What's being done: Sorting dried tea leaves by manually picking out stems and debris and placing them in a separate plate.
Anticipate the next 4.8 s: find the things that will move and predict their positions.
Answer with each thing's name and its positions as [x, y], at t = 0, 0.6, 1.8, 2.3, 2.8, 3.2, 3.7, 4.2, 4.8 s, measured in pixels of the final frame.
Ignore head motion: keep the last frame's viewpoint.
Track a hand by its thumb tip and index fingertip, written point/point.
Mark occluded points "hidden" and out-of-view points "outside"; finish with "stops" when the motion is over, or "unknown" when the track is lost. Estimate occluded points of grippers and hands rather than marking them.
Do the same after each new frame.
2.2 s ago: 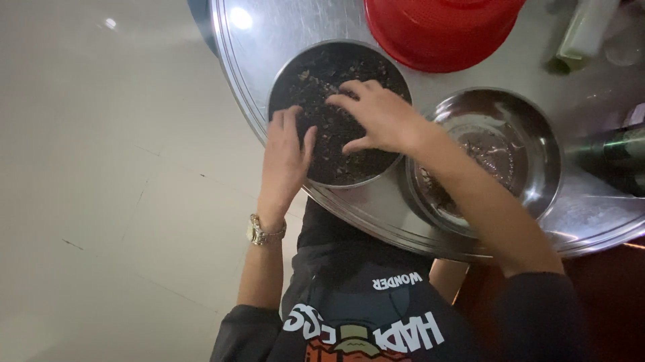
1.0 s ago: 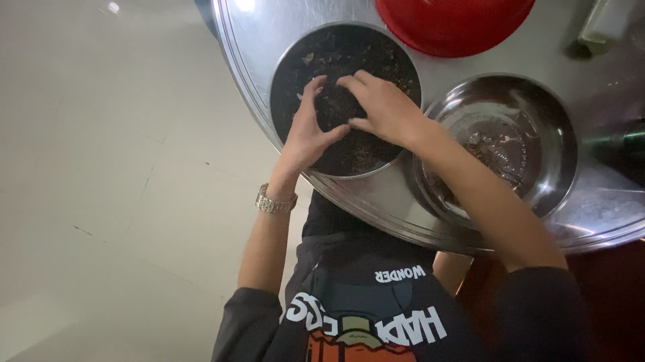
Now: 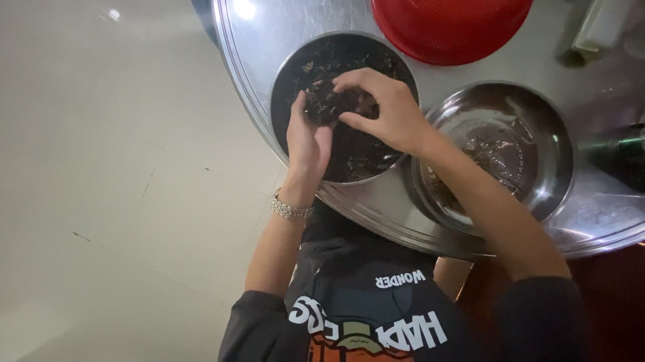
handful of dried tea leaves: [326, 104] [329, 110] [330, 114] [328, 114] [331, 119] [337, 121] stops
left hand: [302, 93]/[318, 79] [312, 104]/[327, 85] [321, 109]/[335, 89] [306, 108]/[325, 88] [304, 118]/[327, 94] [307, 120]/[331, 95] [307, 122]/[330, 96] [309, 121]/[333, 95] [313, 120]/[335, 96]
right hand: [341, 116]/[336, 91] [343, 117]/[343, 108] [340, 117]/[347, 110] [363, 111]/[365, 108] [365, 111]/[368, 110] [358, 111]/[361, 109] [359, 111]/[363, 109] [358, 109]/[363, 112] [365, 104]/[366, 105]

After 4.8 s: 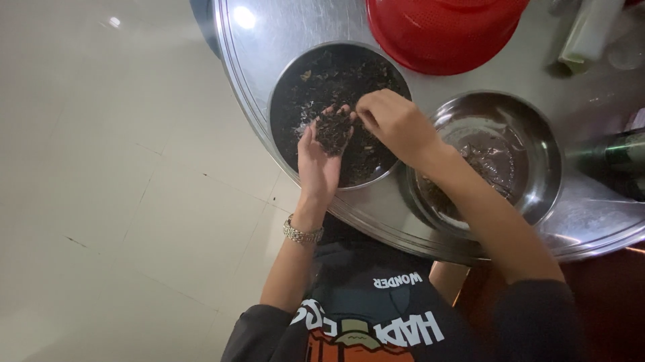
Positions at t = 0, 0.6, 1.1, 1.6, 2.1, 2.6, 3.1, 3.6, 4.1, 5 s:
handful of dried tea leaves: [334, 130] [334, 130] [336, 130] [339, 129] [334, 135] [341, 131] [348, 131] [365, 139] [367, 141] [336, 127]
left hand: [310, 126]/[331, 104] [310, 127]/[331, 104] [323, 134]/[331, 106] [330, 129]/[338, 106] [334, 137]/[333, 111] [335, 133]/[337, 104] [337, 130]/[347, 110] [360, 135]/[374, 119] [358, 136]/[373, 118] [326, 122]/[333, 103]
right hand: [360, 111]/[361, 113] [353, 120]/[358, 121] [423, 142]/[423, 136] [427, 156]/[427, 148] [334, 127]/[340, 124] [352, 130]/[362, 131] [492, 177]/[497, 176] [528, 172]/[553, 152] [543, 179]/[576, 158] [556, 180]/[562, 168]

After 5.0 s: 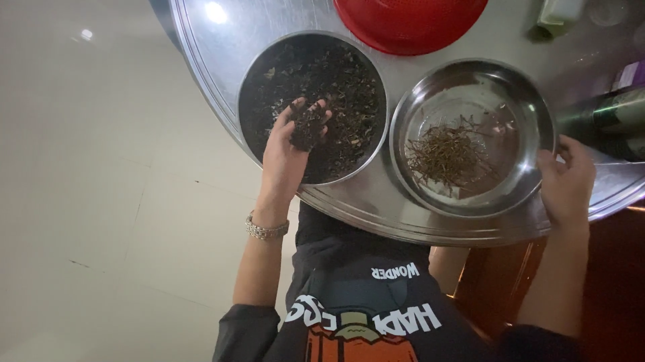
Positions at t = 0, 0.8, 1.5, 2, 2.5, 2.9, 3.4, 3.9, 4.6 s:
handful of dried tea leaves: [307, 125] [310, 131] [306, 134] [306, 134] [295, 115] hidden hidden hidden hidden
left hand: [296, 120]/[302, 99] [294, 123]/[308, 111] [283, 128]/[306, 107] [284, 126]/[304, 104] [296, 128]/[280, 91] [293, 121]/[286, 92] [318, 137]/[306, 129] [307, 133]/[302, 132] [299, 154]/[292, 145]
right hand: [542, 152]/[547, 138] [531, 153]/[541, 139] [318, 126]/[322, 120] [316, 118]/[324, 118] [357, 120]/[359, 118] [443, 137]/[443, 127] [447, 167]/[453, 162] [442, 167]/[448, 169] [441, 171]/[443, 171]

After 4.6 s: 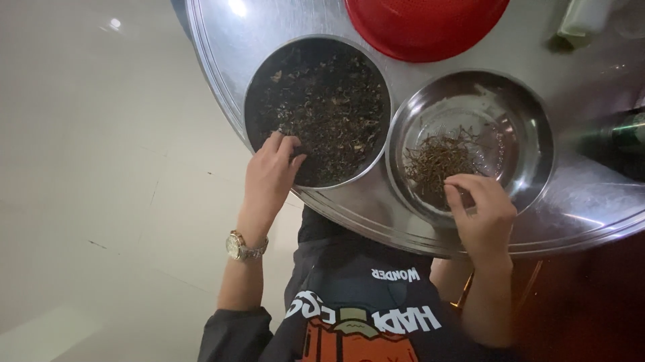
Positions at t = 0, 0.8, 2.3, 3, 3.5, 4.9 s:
left hand: [303, 157]/[296, 148] [339, 137]/[340, 124] [344, 137]/[336, 101] [313, 118]/[315, 106] [320, 127]/[315, 110] [313, 131]/[313, 134]
right hand: [445, 183]/[447, 183] [438, 193]/[441, 193] [437, 193]/[438, 193] [439, 196]/[443, 194] [439, 200]/[442, 199] [431, 197]/[434, 196]

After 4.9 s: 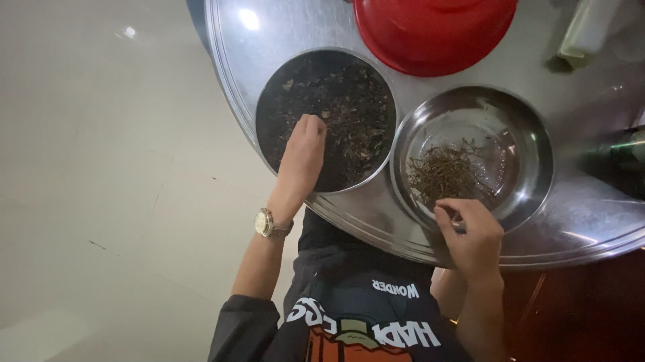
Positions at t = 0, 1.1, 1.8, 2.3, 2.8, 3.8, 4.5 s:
left hand: [321, 137]/[322, 140] [431, 205]/[433, 201] [325, 136]/[322, 125] [328, 131]/[323, 122] [328, 134]/[323, 123] [327, 139]/[323, 139] [413, 187]/[407, 184]
right hand: [435, 205]/[438, 204] [436, 203]/[433, 200] [460, 199]/[467, 194] [457, 200]/[461, 197] [454, 200]/[456, 198] [442, 196]/[445, 195] [416, 191]/[421, 191]

